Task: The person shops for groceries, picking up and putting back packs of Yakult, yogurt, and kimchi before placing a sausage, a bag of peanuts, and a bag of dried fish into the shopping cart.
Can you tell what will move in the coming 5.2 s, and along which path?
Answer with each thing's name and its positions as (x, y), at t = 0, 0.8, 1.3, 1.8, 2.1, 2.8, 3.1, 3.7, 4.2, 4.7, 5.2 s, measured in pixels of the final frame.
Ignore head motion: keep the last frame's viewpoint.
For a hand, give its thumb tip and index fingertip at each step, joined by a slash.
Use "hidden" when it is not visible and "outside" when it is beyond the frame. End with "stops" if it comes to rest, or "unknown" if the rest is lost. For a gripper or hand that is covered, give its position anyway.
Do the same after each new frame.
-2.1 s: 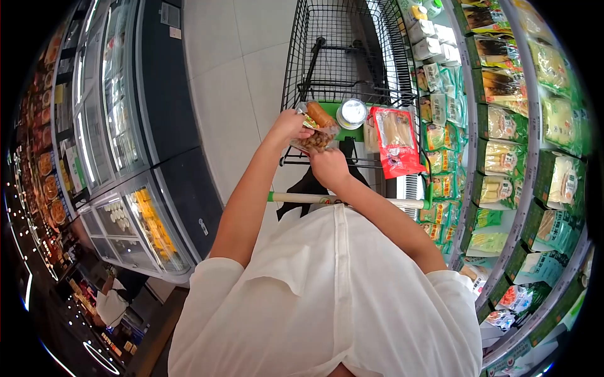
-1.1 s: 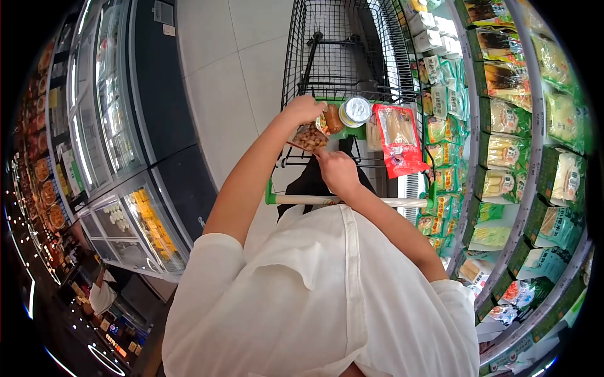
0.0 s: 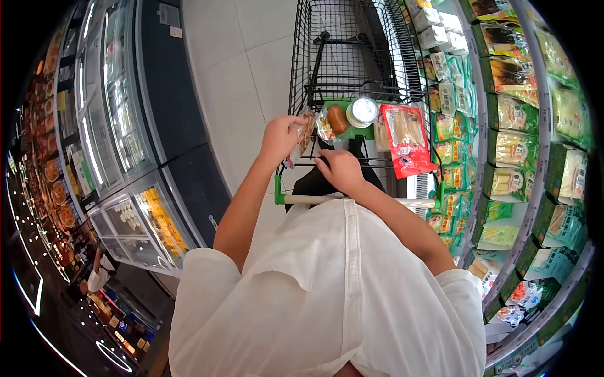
black wire shopping cart: (355, 87) (355, 87) (355, 87) (355, 87) (355, 87) (355, 87) (355, 87) (355, 87) (353, 73) (334, 26) outside
clear bag of peanuts: (304, 134) (328, 125) (331, 134) (330, 141) (324, 138) (326, 140) (329, 143) (322, 151) stops
left hand: (292, 128)/(302, 123) (306, 121)/(310, 119) (312, 132)/(320, 132) (318, 164)/(325, 166) (311, 158)/(317, 159) (335, 149)/(322, 128) (334, 154)/(323, 125) (293, 137)/(289, 142) (308, 162)/(297, 170) (307, 138)/(291, 134) (272, 50)/(261, 51)
right hand: (318, 161)/(323, 158) (341, 150)/(350, 134) (339, 137)/(357, 131) (337, 148)/(341, 124) (339, 150)/(342, 124) (339, 150)/(337, 126) (341, 153)/(341, 133) (408, 192)/(411, 180) (409, 170)/(416, 172) (399, 126)/(412, 121) (370, 31)/(381, 28)

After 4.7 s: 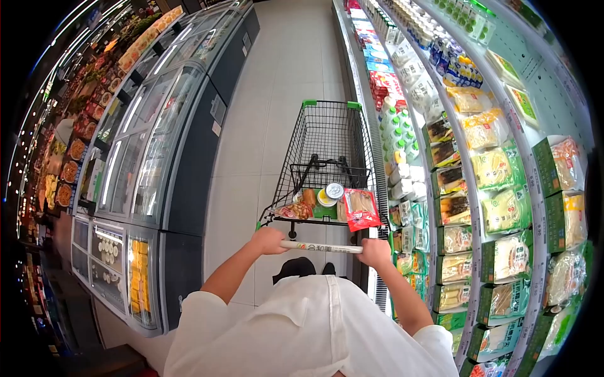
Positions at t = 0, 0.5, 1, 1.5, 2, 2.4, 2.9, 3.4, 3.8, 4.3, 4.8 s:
black wire shopping cart: (327, 179) (318, 128) (308, 88) (304, 58) (297, 38) (294, 25) (292, 14) (287, 6) (284, 1) outside outside
left hand: (289, 251)/(279, 246) (284, 185)/(277, 183) (281, 121)/(275, 123) (284, 79)/(278, 82) (281, 50)/(277, 53) (278, 34)/(274, 37) (277, 20)/(274, 22) (275, 10)/(272, 12) (273, 3)/(270, 5) outside outside
right hand: (355, 253)/(366, 250) (349, 185)/(358, 183) (337, 122)/(349, 123) (328, 76)/(338, 78) (319, 46)/(326, 47) (311, 30)/(317, 31) (305, 17)/(311, 18) (300, 7)/(305, 8) outside/(299, 1) outside outside

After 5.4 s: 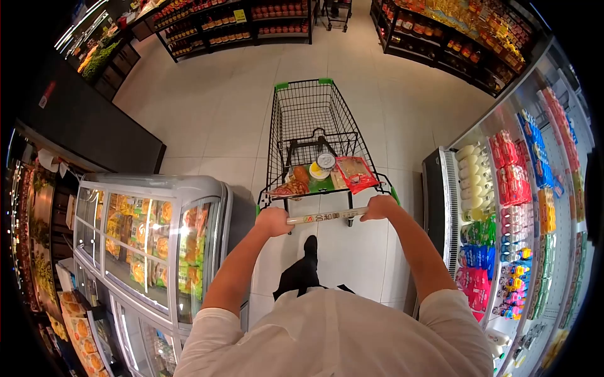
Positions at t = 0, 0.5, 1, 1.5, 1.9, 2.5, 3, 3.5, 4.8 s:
black wire shopping cart: (315, 151) (331, 85) (351, 47) (365, 36) (379, 36) (396, 46) (397, 49) (400, 59) (455, 155)
left hand: (291, 226)/(283, 224) (291, 134)/(286, 135) (303, 76)/(304, 61) (313, 47)/(321, 37) (328, 31)/(338, 25) (358, 24)/(359, 25) (368, 25)/(371, 26) (389, 38)/(393, 40) (450, 116)/(453, 122)
right hand: (362, 222)/(375, 212) (358, 146)/(370, 146) (353, 89)/(361, 94) (346, 62)/(353, 70) (344, 43)/(348, 51) (346, 37)/(346, 45) (347, 31)/(343, 36) (358, 35)/(353, 39) (409, 109)/(402, 112)

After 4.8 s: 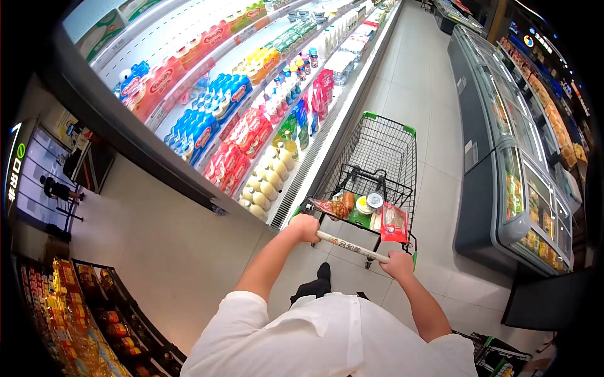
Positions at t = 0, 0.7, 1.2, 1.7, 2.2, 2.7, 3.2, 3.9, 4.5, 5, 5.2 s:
black wire shopping cart: (369, 182) (384, 130) (388, 108) (389, 91) (387, 80) (387, 70) (390, 64) (389, 58) (391, 52) (392, 49) (392, 47)
yogurt cup with silver-white lid: (375, 201) (375, 201) (375, 201) (375, 201) (375, 201) (375, 201) (392, 78) (371, 25) (358, 7) (330, 5) (329, 7)
left hand: (317, 240)/(309, 234) (343, 163)/(336, 160) (358, 130)/(350, 128) (364, 109)/(357, 109) (368, 98)/(361, 98) (373, 88)/(368, 88) (371, 81)/(368, 83) (373, 69)/(371, 70) (376, 61)/(375, 62) (378, 59)/(377, 58) (380, 54)/(378, 54)
right hand: (379, 265)/(391, 262) (397, 186)/(406, 186) (407, 148)/(413, 148) (409, 124)/(416, 125) (411, 109)/(415, 107) (408, 79)/(409, 75) (393, 82)/(390, 73) (372, 23)/(369, 24) (358, 7)/(354, 5) (333, 8)/(325, 1) (333, 11)/(323, 3)

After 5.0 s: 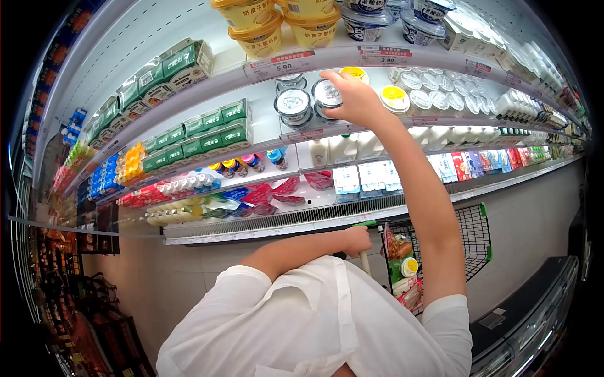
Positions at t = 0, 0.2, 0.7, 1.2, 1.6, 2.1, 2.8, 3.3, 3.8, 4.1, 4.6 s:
black wire shopping cart: (429, 253) (433, 252) (441, 258) stops
yogurt cup with yellow lid: (410, 267) (410, 267) (410, 267) (410, 267) (410, 267) (423, 265) (438, 232) (408, 135) (371, 99) (365, 100) (365, 102)
left hand: (355, 253)/(360, 250) (360, 255)/(365, 249) (331, 90)/(326, 77) (340, 106)/(329, 86) (377, 163)/(381, 155) (390, 268)/(389, 267) (423, 220)/(427, 220) (392, 113)/(390, 128) (360, 87)/(357, 81) (353, 92)/(353, 86) (390, 115)/(384, 107)
right hand: (328, 111)/(325, 76) (330, 114)/(325, 78) (331, 119)/(338, 82) (333, 117)/(336, 78) (407, 207)/(411, 203) (410, 269)/(425, 268) (412, 244)/(446, 226) (398, 153)/(410, 127) (369, 114)/(384, 97) (367, 116)/(379, 101) (386, 237)/(395, 231)

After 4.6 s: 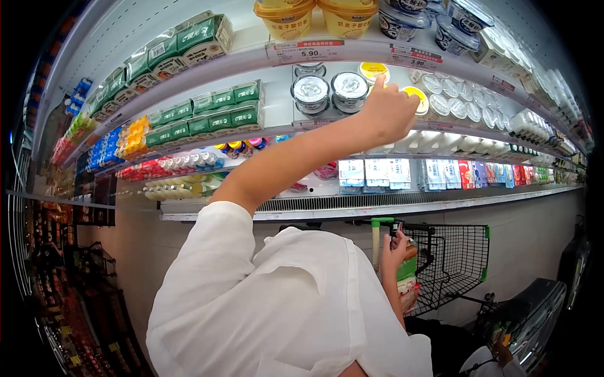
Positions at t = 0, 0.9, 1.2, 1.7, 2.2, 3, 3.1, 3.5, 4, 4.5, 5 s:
black wire shopping cart: (434, 264) (416, 266) (404, 265) (383, 270) (371, 286) stops
pink drink pouch: (264, 191) (264, 191) (264, 191) (265, 191) (268, 199) (243, 243) (252, 252) (345, 306) (355, 293) (354, 284) (350, 298)
blue drink pouch: hidden (238, 193) (238, 193) (238, 193) (238, 193) (243, 193) (239, 199) (279, 252) (327, 293) (327, 301) (337, 300)
left hand: (410, 117)/(405, 108) (267, 234)/(266, 228) (242, 231)/(242, 227) (248, 193)/(248, 188) (251, 205)/(250, 205) (238, 197)/(234, 197) (235, 199)/(230, 200) (279, 266)/(270, 269) (332, 300)/(324, 294) (332, 311)/(328, 303) (330, 310)/(334, 301)
right hand: (386, 236)/(395, 231) (338, 253)/(345, 256) (322, 254)/(329, 256) (294, 262)/(300, 265) (251, 216)/(255, 222) (239, 242)/(239, 245) (245, 254)/(244, 255) (335, 321)/(334, 318) (356, 308)/(355, 310) (352, 306)/(350, 306) (343, 323)/(345, 323)

